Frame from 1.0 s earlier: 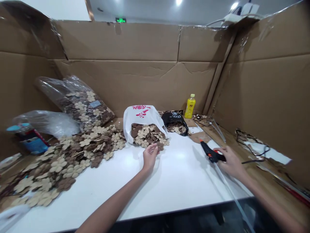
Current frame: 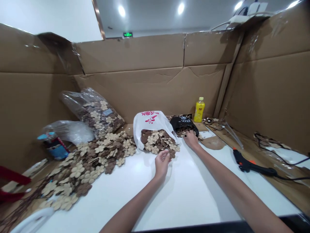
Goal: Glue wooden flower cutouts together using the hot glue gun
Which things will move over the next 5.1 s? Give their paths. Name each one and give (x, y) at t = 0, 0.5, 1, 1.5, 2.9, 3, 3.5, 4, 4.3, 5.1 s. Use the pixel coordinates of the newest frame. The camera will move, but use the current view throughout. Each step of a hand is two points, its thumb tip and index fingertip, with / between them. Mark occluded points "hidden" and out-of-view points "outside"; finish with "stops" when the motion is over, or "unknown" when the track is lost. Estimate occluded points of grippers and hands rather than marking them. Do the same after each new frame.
black and orange hot glue gun: (247, 164) (247, 164) (247, 164) (247, 164) (247, 164) (247, 164) (247, 164) (247, 164) (247, 164) (236, 157)
brown wooden flower cutout: hidden hidden hidden hidden hidden hidden (166, 140) (176, 156) (173, 155) (176, 156)
small wooden flower piece: hidden (181, 144) (176, 152) hidden hidden hidden hidden hidden hidden hidden
left hand: (170, 154)/(169, 152) (171, 153)/(169, 151) (171, 153)/(170, 150) (175, 154)/(172, 151) (177, 164)/(179, 164) (176, 164)/(180, 163) (172, 154)/(170, 150) (175, 154)/(175, 152) (173, 153)/(171, 151) (175, 155)/(173, 153)
right hand: (184, 136)/(185, 134) (183, 145)/(181, 143) (175, 153)/(177, 152) (175, 153)/(178, 153) (141, 133)/(135, 130) (156, 138)/(150, 137) (167, 139)/(166, 139) (177, 154)/(176, 151) (200, 156)/(195, 157) (237, 163)/(232, 155)

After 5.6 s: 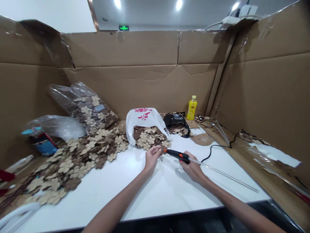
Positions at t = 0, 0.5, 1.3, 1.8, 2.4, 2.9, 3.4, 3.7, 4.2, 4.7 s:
black and orange hot glue gun: (180, 155) (180, 155) (181, 155) (223, 156) (229, 158) stops
right hand: (182, 161)/(184, 162) (182, 162)/(186, 162) (183, 162)/(185, 162) (232, 162)/(229, 155) (211, 151)/(205, 144) (166, 145)/(165, 142) (171, 140)/(169, 141) (167, 144)/(168, 144) (163, 149)/(165, 148) (164, 149)/(166, 147)

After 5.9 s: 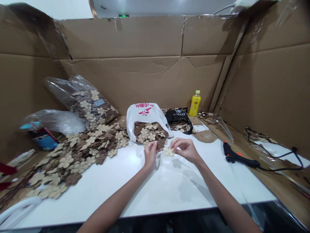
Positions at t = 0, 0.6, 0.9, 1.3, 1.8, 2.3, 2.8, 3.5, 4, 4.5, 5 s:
left hand: (157, 142)/(158, 143) (156, 142)/(156, 142) (156, 142)/(156, 142) (157, 143)/(157, 143) (157, 144)/(158, 144) (157, 143)/(158, 142) (158, 143)/(159, 142) (163, 145)/(160, 143) stops
right hand: (172, 151)/(173, 151) (173, 150)/(173, 151) (179, 145)/(175, 148) (185, 137)/(180, 135) (179, 126)/(178, 126) (170, 139)/(172, 139) (163, 143)/(166, 144) (164, 143)/(166, 144) (165, 143)/(168, 143) (165, 142)/(163, 142) (164, 143)/(163, 141)

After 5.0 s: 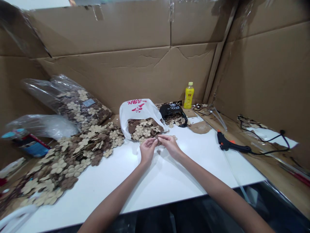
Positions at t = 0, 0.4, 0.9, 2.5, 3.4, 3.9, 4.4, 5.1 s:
brown wooden flower cutout: (158, 140) (157, 140) (157, 141) (171, 144) (173, 87) (90, 122) hidden hidden
beige wooden flower cutout: hidden hidden hidden (119, 163) (119, 163) (119, 163) (119, 163) (148, 143)
left hand: (158, 141)/(155, 140) (155, 139)/(155, 138) (159, 143)/(159, 146) (163, 151)/(165, 138) (170, 155)/(174, 151) unknown
right hand: (159, 139)/(158, 137) (159, 139)/(158, 140) (156, 138)/(158, 142) (175, 146)/(171, 139) (174, 90)/(177, 84) (87, 125)/(85, 124) (124, 136)/(118, 137) (151, 142)/(153, 142)

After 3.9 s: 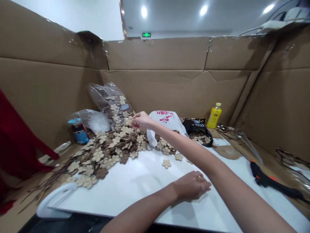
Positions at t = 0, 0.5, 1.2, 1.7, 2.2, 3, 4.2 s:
beige wooden flower cutout: (167, 164) (167, 164) (186, 151) (194, 148) (191, 144) (187, 148) (187, 151)
right hand: (132, 124)/(131, 122) (157, 139)/(151, 140) (181, 151)/(181, 152) (191, 151)/(188, 146) (194, 147)/(191, 144) (194, 152)/(189, 148) (198, 149)/(195, 145)

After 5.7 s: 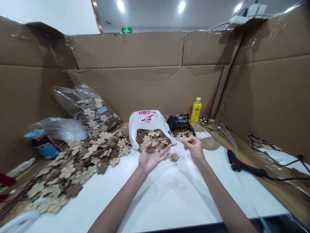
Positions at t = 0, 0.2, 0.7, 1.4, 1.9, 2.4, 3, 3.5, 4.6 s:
black and orange hot glue gun: (240, 165) (240, 165) (240, 165) (240, 165) (240, 165) (240, 165) (240, 165) (240, 165) (192, 153)
tan wooden flower cutout: hidden hidden hidden hidden hidden hidden (161, 148) (170, 151) (169, 155)
left hand: (153, 142)/(154, 148) (158, 146)/(165, 146) (161, 145)/(172, 139) (169, 154)/(168, 160) (168, 156)/(165, 161) (171, 160)/(169, 162) (164, 149)/(163, 149) (172, 156)/(170, 156) (171, 156)/(169, 153)
right hand: (182, 139)/(188, 144) (178, 142)/(176, 150) (173, 158)/(171, 153) (218, 134)/(205, 140) (207, 140)/(189, 135) (195, 139)/(196, 150) (224, 155)/(193, 156) (228, 199)/(219, 176) (192, 159)/(192, 158)

